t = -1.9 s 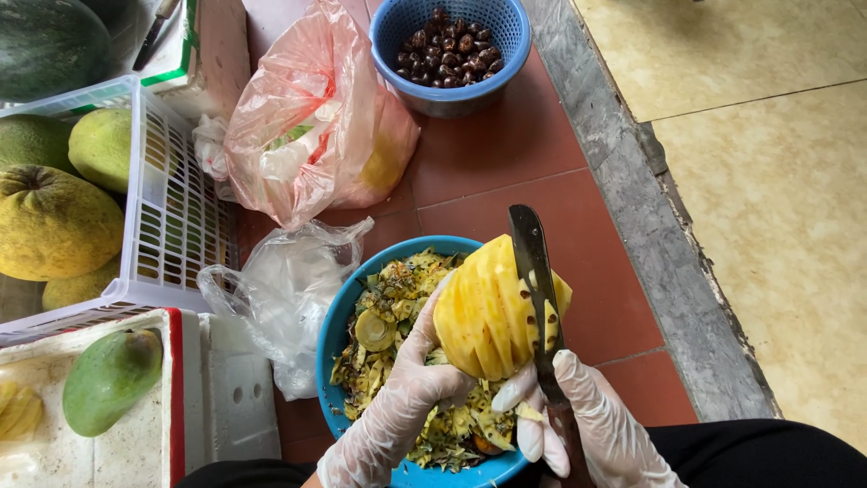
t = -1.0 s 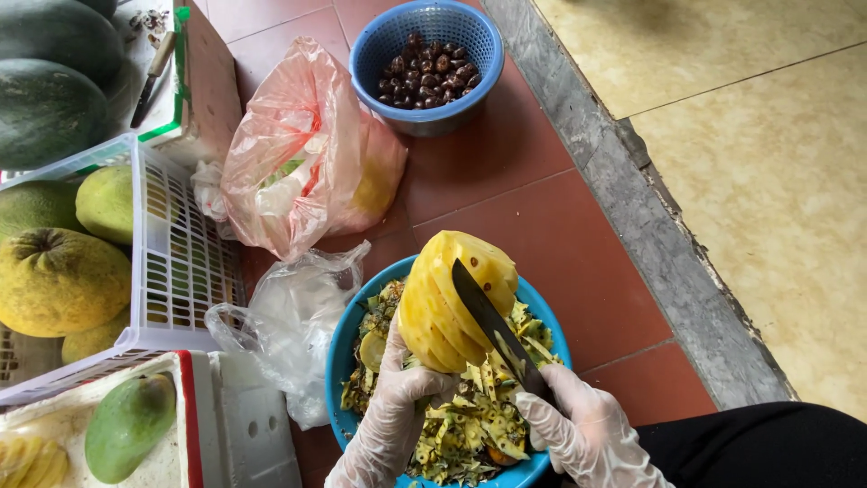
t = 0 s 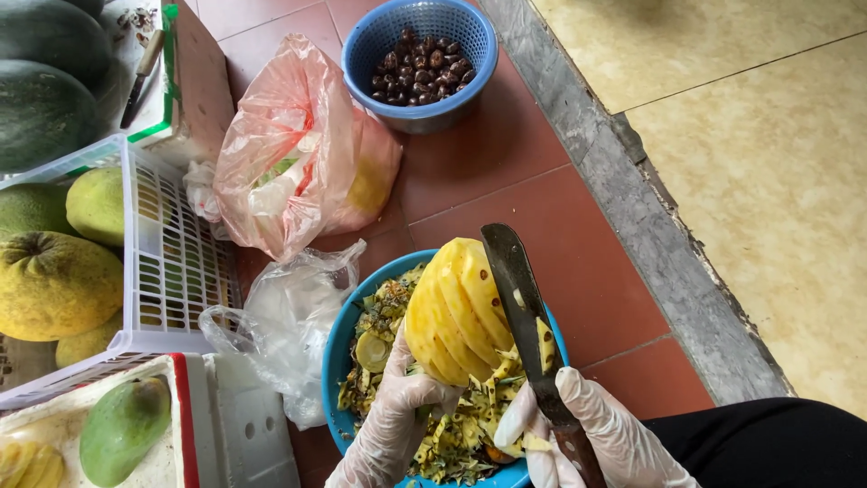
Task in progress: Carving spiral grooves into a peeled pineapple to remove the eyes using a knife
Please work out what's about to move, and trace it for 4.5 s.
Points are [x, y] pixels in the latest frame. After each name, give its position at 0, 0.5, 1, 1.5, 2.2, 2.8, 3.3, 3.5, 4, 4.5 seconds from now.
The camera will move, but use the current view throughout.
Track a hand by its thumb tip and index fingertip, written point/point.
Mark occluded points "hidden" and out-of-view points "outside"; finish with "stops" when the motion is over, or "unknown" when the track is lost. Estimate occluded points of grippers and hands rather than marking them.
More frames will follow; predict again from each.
peeled pineapple: [461, 312] [464, 320] [429, 300] [373, 304] [355, 391] [366, 377] [362, 381] [364, 381] [359, 383] [358, 388]
broad dark knife with wooden handle: [534, 346] [531, 341] [535, 366] [459, 397] [440, 401] [440, 405] [448, 423] [451, 459] [478, 463] [478, 463]
left hand: [440, 396]/[441, 313] [439, 406]/[432, 301] [412, 387]/[387, 284] [361, 377]/[309, 300] [330, 424]/[307, 352] [362, 366]/[336, 341] [364, 391]/[307, 344] [366, 396]/[312, 349] [364, 397]/[311, 354] [469, 353]/[475, 339]
right hand: [571, 371]/[516, 436] [568, 362]/[512, 426] [577, 351]/[519, 389] [481, 384]/[487, 341] [506, 348]/[498, 314] [492, 338]/[496, 309] [491, 331]/[489, 302] [486, 314]/[505, 327] [493, 314]/[486, 304] [485, 350]/[470, 305]

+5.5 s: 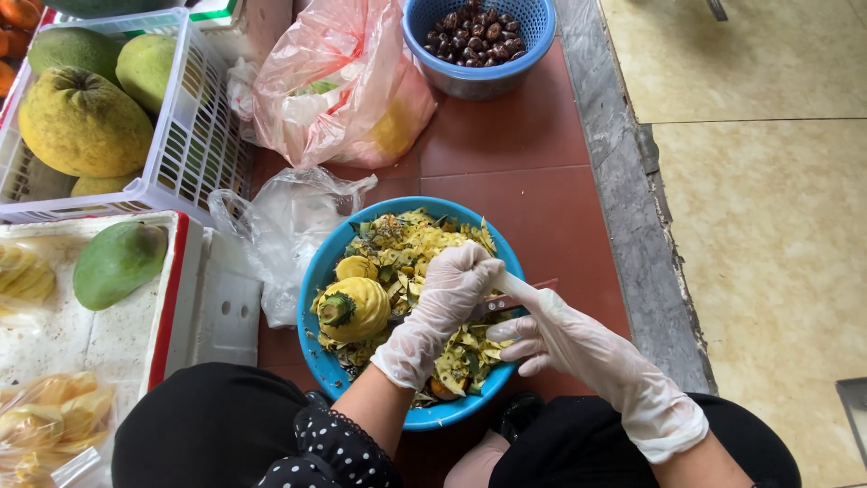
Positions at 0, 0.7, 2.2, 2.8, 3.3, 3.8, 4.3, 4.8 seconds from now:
white latex glove: [596, 355] [610, 338] [579, 320] [574, 345] [567, 332] [565, 347] [572, 363] [563, 374]
left hand: [497, 271]/[495, 277] [510, 278]/[512, 287] [613, 406]/[589, 347] [566, 333]/[558, 329] [564, 358]/[552, 354] [538, 343]/[530, 348] [562, 383]/[555, 363] [534, 386]/[532, 376]
right hand: [539, 285]/[495, 289] [638, 262]/[528, 239] [581, 254]/[539, 257] [554, 287]/[533, 289] [548, 317]/[540, 310] [536, 329]/[537, 311] [527, 361]/[538, 364] [524, 393]/[531, 391]

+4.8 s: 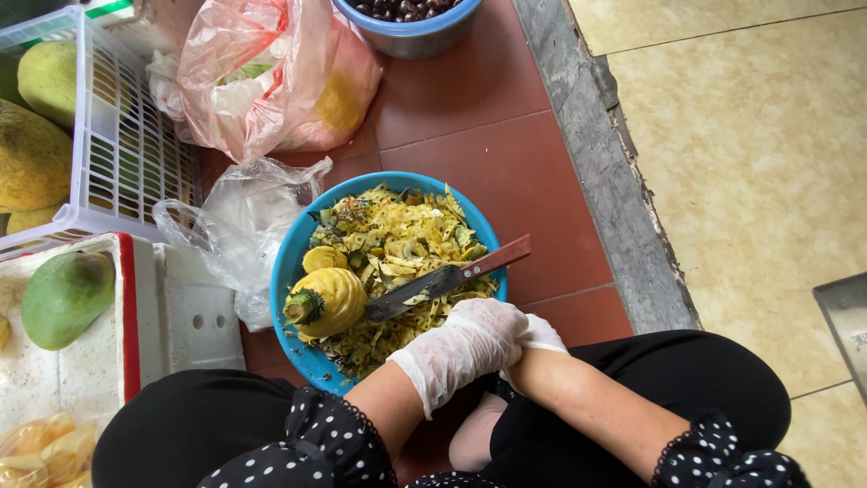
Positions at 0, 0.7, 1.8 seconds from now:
white latex glove: [538, 336] [522, 291] [513, 274]
left hand: [509, 354]/[507, 344] [458, 266]/[465, 253] [445, 255]/[468, 239]
right hand: [502, 361]/[509, 357] [544, 292]/[532, 271] [563, 282]/[560, 233]

